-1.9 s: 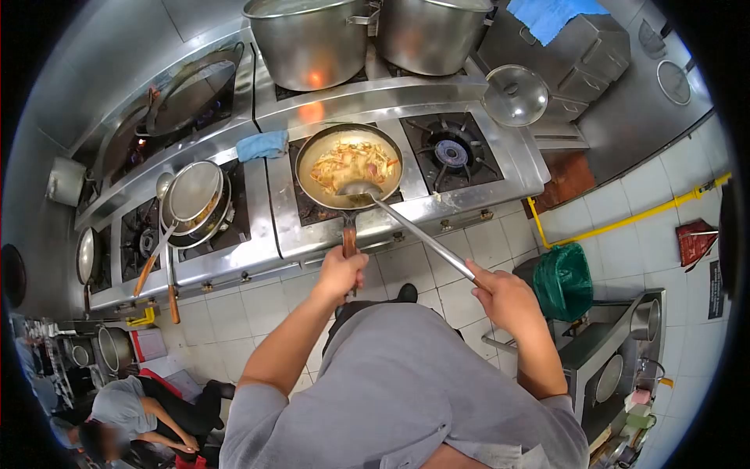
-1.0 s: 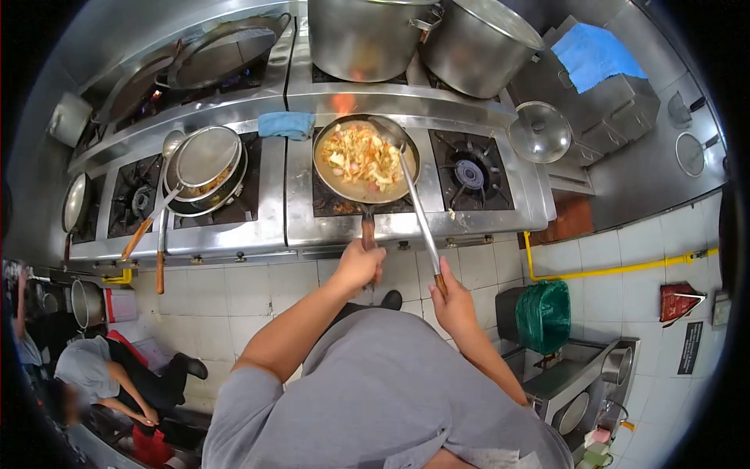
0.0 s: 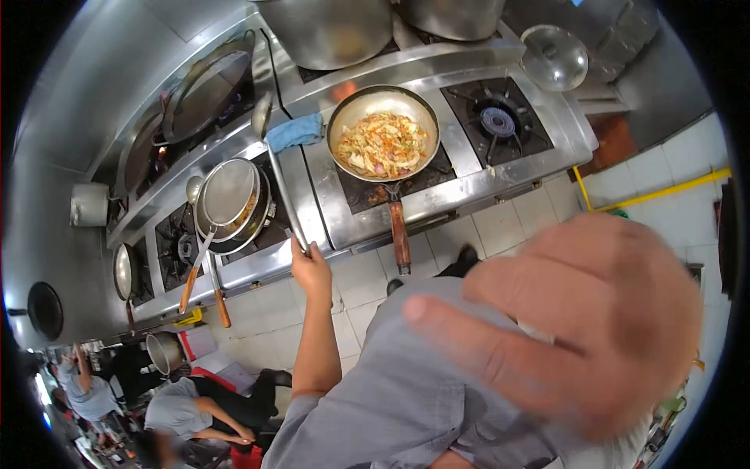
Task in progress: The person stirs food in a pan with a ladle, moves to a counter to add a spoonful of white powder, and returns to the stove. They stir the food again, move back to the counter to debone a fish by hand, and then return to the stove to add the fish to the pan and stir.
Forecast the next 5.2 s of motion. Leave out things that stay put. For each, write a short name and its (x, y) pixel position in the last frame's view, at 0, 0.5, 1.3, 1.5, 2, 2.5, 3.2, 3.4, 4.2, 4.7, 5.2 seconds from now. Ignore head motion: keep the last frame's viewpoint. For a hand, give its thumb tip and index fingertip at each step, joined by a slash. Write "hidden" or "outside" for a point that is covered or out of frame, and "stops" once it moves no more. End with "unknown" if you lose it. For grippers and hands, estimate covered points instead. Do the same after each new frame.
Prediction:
long metal ladle with wooden handle: (282, 185) (294, 202) (300, 216) (300, 216) (300, 216) (300, 216) (300, 216) (300, 216) hidden hidden hidden
glass lid with black knob: (553, 57) (553, 57) (559, 69) (504, 86) (379, 136) (376, 164) hidden hidden hidden hidden hidden
left hand: (312, 240)/(293, 232) (324, 239)/(305, 236) (480, 361)/(475, 359) (436, 331)/(429, 334) (462, 385)/(460, 386) (421, 378)/(420, 381) (423, 411)/(436, 393) (410, 421)/(421, 412) outside outside outside
right hand: (471, 351)/(428, 303) (646, 163)/(628, 142) (562, 56)/(551, 45) (510, 73)/(498, 58) (377, 128)/(371, 117) (349, 181)/(320, 163) (332, 396)/(327, 387) (346, 383)/(349, 371) (251, 417)/(248, 401) (234, 406)/(238, 397) (235, 423)/(238, 416)

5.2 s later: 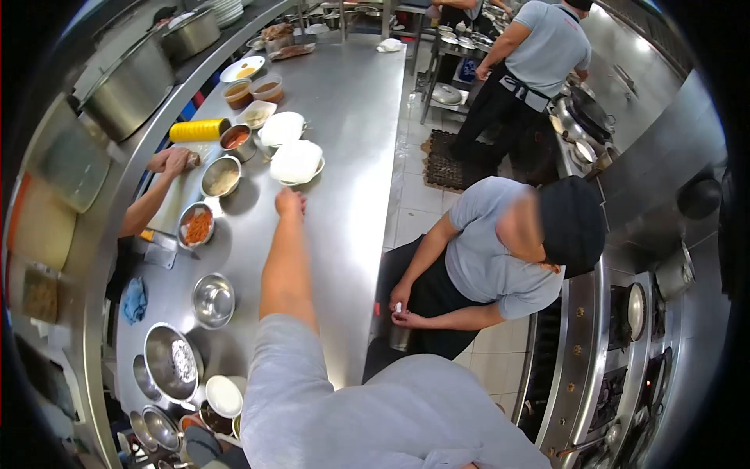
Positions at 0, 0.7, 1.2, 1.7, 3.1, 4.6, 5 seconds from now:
empty white square dish: (296, 161) (291, 226) (283, 319) (279, 314) (295, 200) stops
white square dish of fish: (300, 172) (296, 236) (286, 330) (287, 324) stops
small cooked fish: hidden hidden hidden (292, 354) (275, 333) stops
left hand: (284, 183)/(296, 189) (279, 248)/(286, 254) (264, 346)/(274, 346) (261, 327)/(268, 330) (280, 330)/(258, 316) (305, 332)/(292, 325) (309, 335)/(295, 326)
right hand: (483, 402)/(484, 405) (474, 390)/(475, 392) (470, 377)/(472, 379) (469, 385)/(470, 389) (471, 378)/(472, 377) (454, 365)/(457, 361) (461, 382)/(464, 381)

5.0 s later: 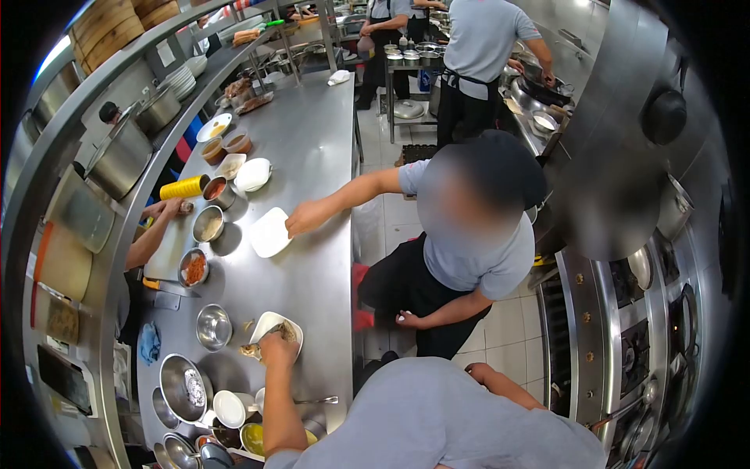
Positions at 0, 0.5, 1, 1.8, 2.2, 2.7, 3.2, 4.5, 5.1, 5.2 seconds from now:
left hand: (294, 342)/(282, 337) (295, 342)/(280, 336) (293, 344)/(283, 338) (289, 332)/(281, 334) (281, 335)/(275, 333) (283, 327)/(277, 329) (273, 323)/(269, 321) (246, 324)/(253, 320) (254, 330)/(259, 326) (256, 332)/(259, 326)
right hand: (460, 372)/(466, 372) (460, 377)/(465, 375) (462, 375)/(467, 376) (465, 376)/(471, 379) (462, 371)/(464, 373) (365, 341)/(366, 339) (289, 330)/(280, 327) (277, 321)/(271, 319) (268, 329)/(259, 321) (265, 328)/(257, 317)

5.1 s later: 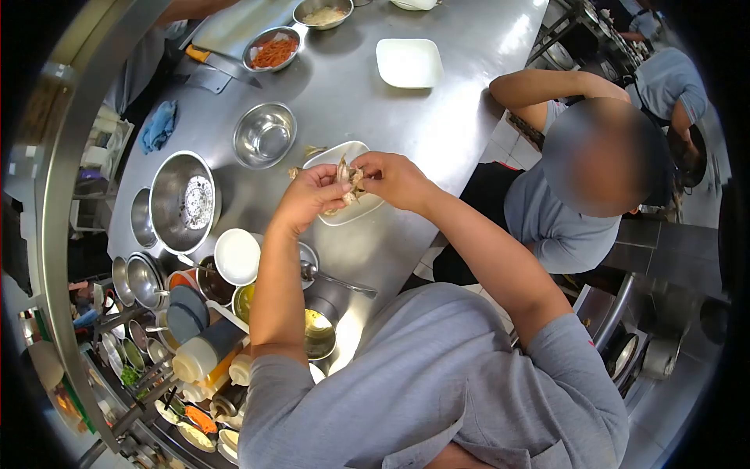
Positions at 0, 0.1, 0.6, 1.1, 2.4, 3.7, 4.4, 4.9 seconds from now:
small cooked fish: (348, 179) (348, 180) (318, 173) (315, 182) (328, 185) stops
left hand: (346, 177)/(350, 172) (347, 181)/(350, 172) (321, 165)/(319, 161) (315, 173)/(314, 168) (331, 188)/(322, 180) (330, 187)/(322, 179) (329, 185)/(326, 177) (324, 179)/(332, 175)
right hand: (364, 184)/(355, 166) (362, 181)/(354, 158) (367, 180)/(356, 164) (353, 193)/(351, 189) (354, 185)/(354, 186) (350, 186)/(351, 185) (350, 165)/(346, 158) (340, 197)/(336, 191)

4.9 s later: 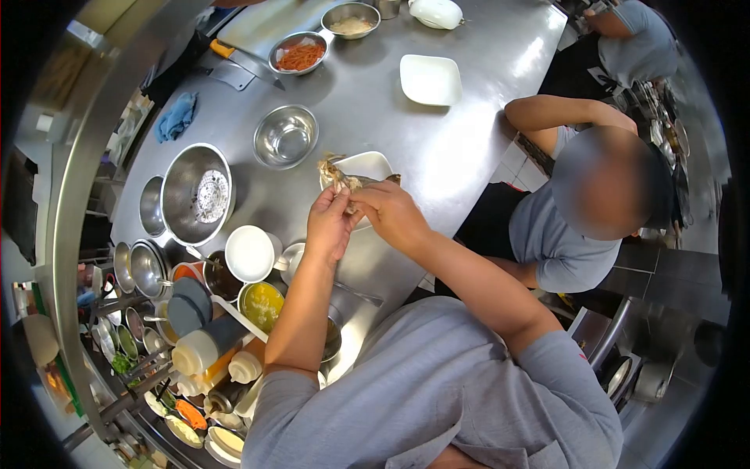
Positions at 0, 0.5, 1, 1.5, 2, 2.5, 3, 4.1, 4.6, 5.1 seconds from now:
small cooked fish: (347, 189) (359, 192) (356, 201) (343, 199) (349, 206) (365, 200) (376, 195) (367, 197) (376, 190) (366, 183)
left hand: (345, 185)/(352, 182) (368, 191)/(368, 182) (361, 198)/(362, 188) (341, 191)/(347, 187) (337, 188)/(334, 183) (344, 194)/(340, 185) (365, 205)/(355, 188) (359, 207)/(357, 192) (359, 204)/(355, 190) (355, 189)/(345, 181)
right hand: (360, 204)/(357, 198) (376, 188)/(376, 181) (373, 194)/(375, 193) (362, 189)/(361, 187) (364, 183)/(373, 182) (392, 188)/(384, 180) (404, 206)/(391, 196) (389, 193)/(388, 186) (395, 179)/(394, 170) (391, 174)/(387, 162)

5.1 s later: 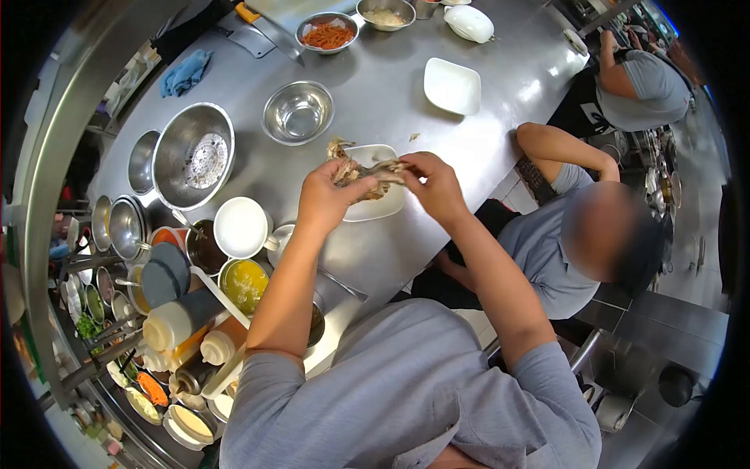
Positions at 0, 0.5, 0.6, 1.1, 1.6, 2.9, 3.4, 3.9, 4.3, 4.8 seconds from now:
small cooked fish: (379, 175) (368, 182) (375, 183) (386, 187) (378, 192) (354, 177) (352, 179) (356, 179) (355, 181) (362, 172)
left hand: (369, 179)/(357, 170) (362, 179)/(354, 172) (370, 178)/(363, 166) (380, 195)/(382, 185) (375, 195)/(375, 185) (354, 176)/(351, 164) (358, 173)/(358, 162) (362, 175)/(358, 163) (356, 174)/(348, 165) (370, 159)/(369, 155)
right hand: (405, 171)/(403, 158) (392, 164)/(385, 158) (389, 166)/(382, 160) (414, 160)/(409, 155) (437, 143)/(435, 136) (366, 181)/(366, 172) (364, 170)/(359, 164) (373, 170)/(367, 166) (384, 161)/(380, 159) (389, 153)/(382, 147)

